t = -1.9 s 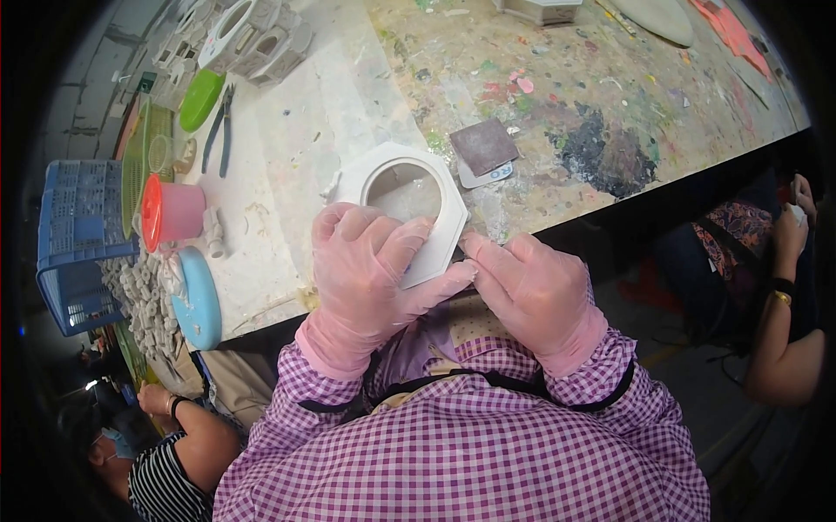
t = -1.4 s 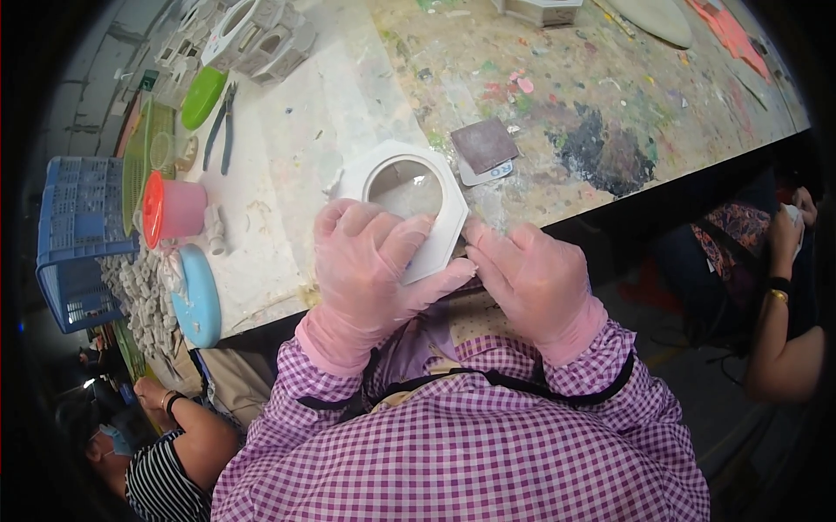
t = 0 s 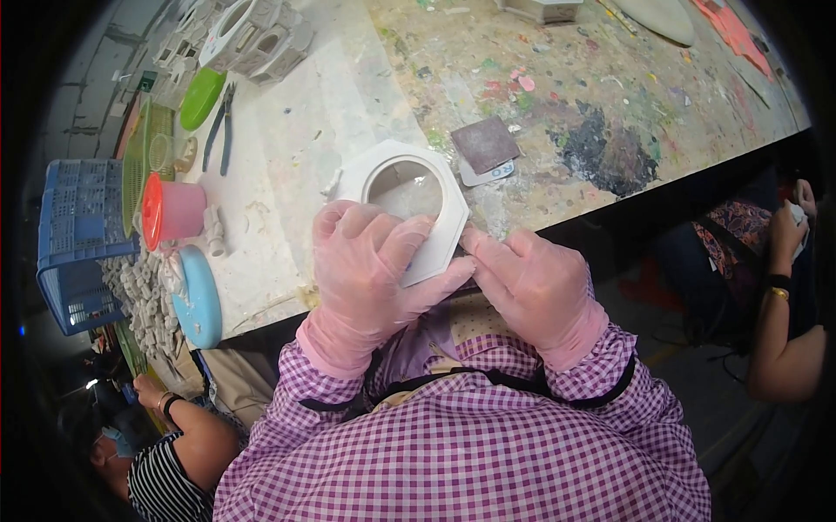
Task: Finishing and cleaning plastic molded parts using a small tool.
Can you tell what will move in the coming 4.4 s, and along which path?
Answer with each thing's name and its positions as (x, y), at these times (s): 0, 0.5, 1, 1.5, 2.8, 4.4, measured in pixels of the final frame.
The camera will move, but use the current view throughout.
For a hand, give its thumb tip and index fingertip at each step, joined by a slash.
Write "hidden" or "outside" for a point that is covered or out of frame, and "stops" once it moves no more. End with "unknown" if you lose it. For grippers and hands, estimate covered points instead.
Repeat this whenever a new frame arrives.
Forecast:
dark metal scraping blade: (464, 249) (501, 250) (496, 243) stops
right hand: (479, 264)/(471, 236) (521, 268)/(503, 239) (514, 265)/(498, 232) (514, 261)/(499, 231) (509, 260)/(496, 230) (509, 264)/(494, 236)

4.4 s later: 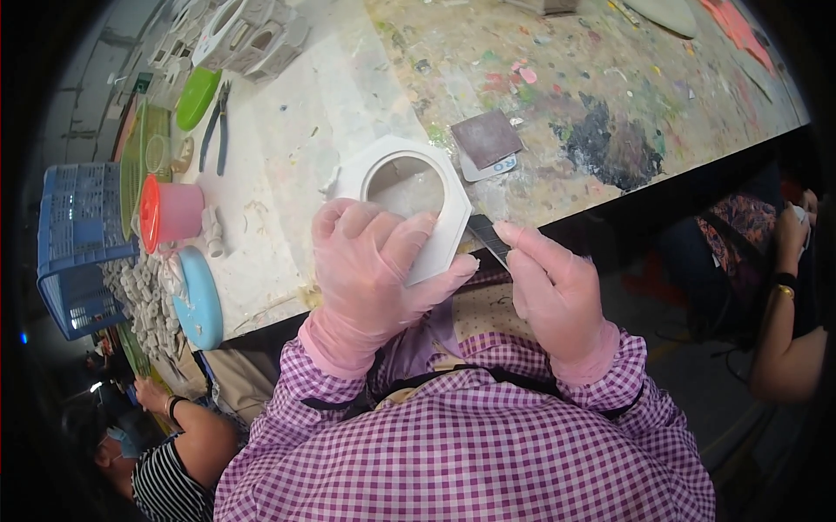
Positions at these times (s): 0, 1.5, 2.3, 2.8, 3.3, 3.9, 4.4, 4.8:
dark metal scraping blade: (492, 240) (497, 242) (495, 242) (493, 240) (493, 242) (483, 255) (498, 244) (499, 243)

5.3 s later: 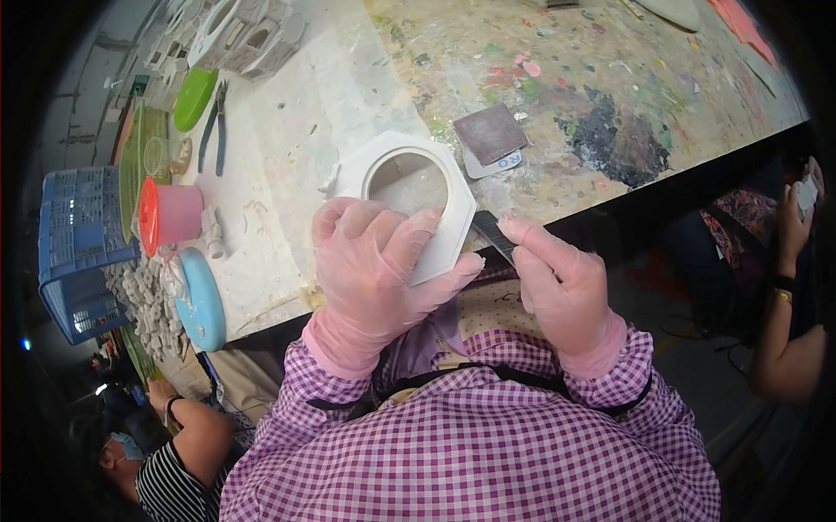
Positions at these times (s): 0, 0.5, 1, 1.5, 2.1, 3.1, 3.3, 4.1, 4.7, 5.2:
white octagonal molded housing: (406, 200) (399, 199) (383, 194) (408, 203) stops
dark metal scraping blade: (498, 238) (532, 240) (524, 234) (481, 247) (483, 242) stops
left hand: (465, 257)/(435, 218) (459, 261)/(419, 213) (452, 260)/(399, 209) (466, 260)/(436, 214) stops
right hand: (516, 254)/(503, 225) (547, 261)/(529, 230) (549, 260)/(536, 230) (504, 267)/(489, 240) (505, 267)/(491, 238) (499, 264)/(486, 235) (499, 261)/(486, 234) (495, 256)/(483, 228) stops

